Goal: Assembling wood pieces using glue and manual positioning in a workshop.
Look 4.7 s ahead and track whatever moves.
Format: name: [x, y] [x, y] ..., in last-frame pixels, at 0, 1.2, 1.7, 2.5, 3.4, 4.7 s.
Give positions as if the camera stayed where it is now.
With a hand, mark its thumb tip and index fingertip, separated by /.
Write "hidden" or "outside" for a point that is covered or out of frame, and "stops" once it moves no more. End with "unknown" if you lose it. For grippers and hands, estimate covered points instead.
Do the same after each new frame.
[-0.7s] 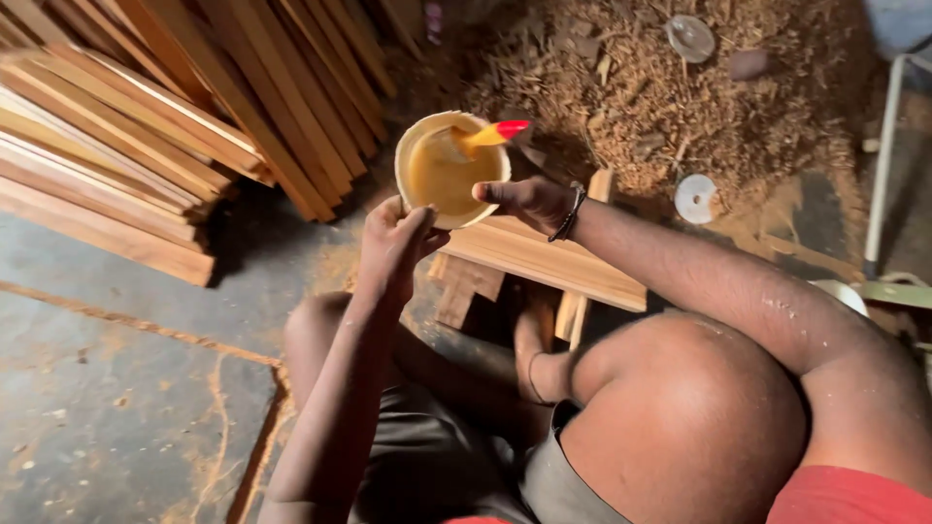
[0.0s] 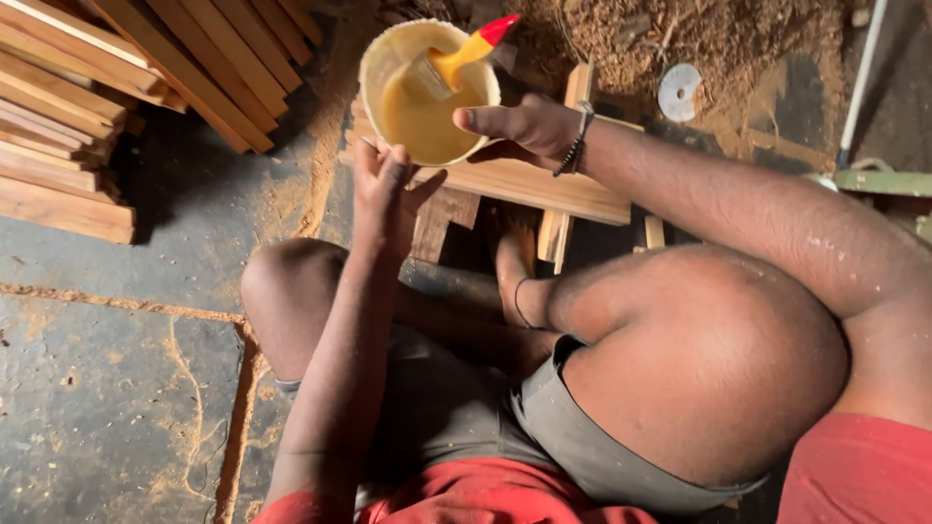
glue tub with yellow and red brush: [430, 93] [312, 229] [337, 221] [311, 216] stops
left hand: [398, 147]/[393, 145] [287, 231]/[279, 253] [309, 224]/[297, 232] [569, 232]/[564, 219] [550, 219]/[560, 231] [574, 223]/[563, 233]
right hand: [463, 121]/[442, 111] [522, 169]/[536, 117] [537, 167]/[554, 111] [525, 152]/[547, 96] [526, 156]/[545, 101] [524, 160]/[544, 98]

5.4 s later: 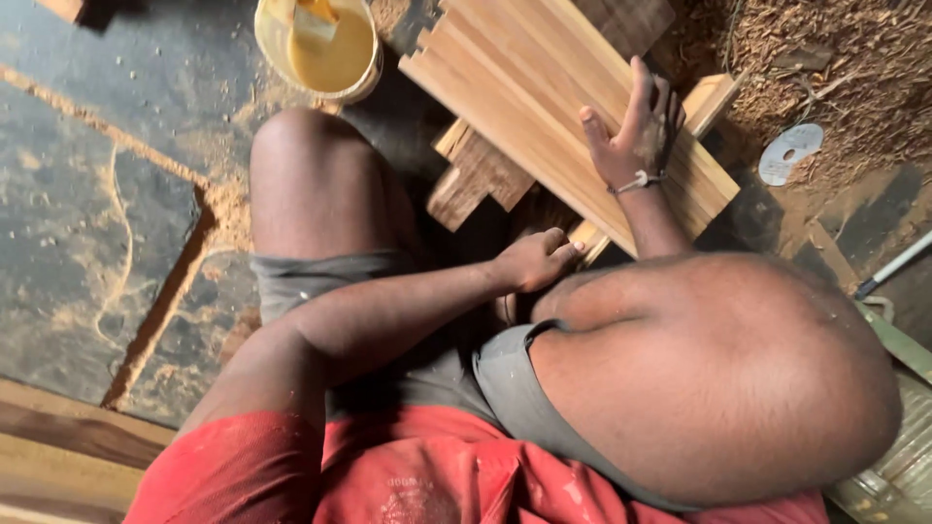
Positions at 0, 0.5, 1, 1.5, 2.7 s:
glue tub with yellow and red brush: [320, 47] [320, 47] [320, 47] [326, 5] [540, 21]
left hand: [579, 247]/[564, 251] [519, 233]/[517, 215] outside/[241, 23] [281, 7]/[270, 5] [485, 48]/[472, 1]
right hand: [580, 112]/[641, 57] [642, 127]/[710, 69] unknown

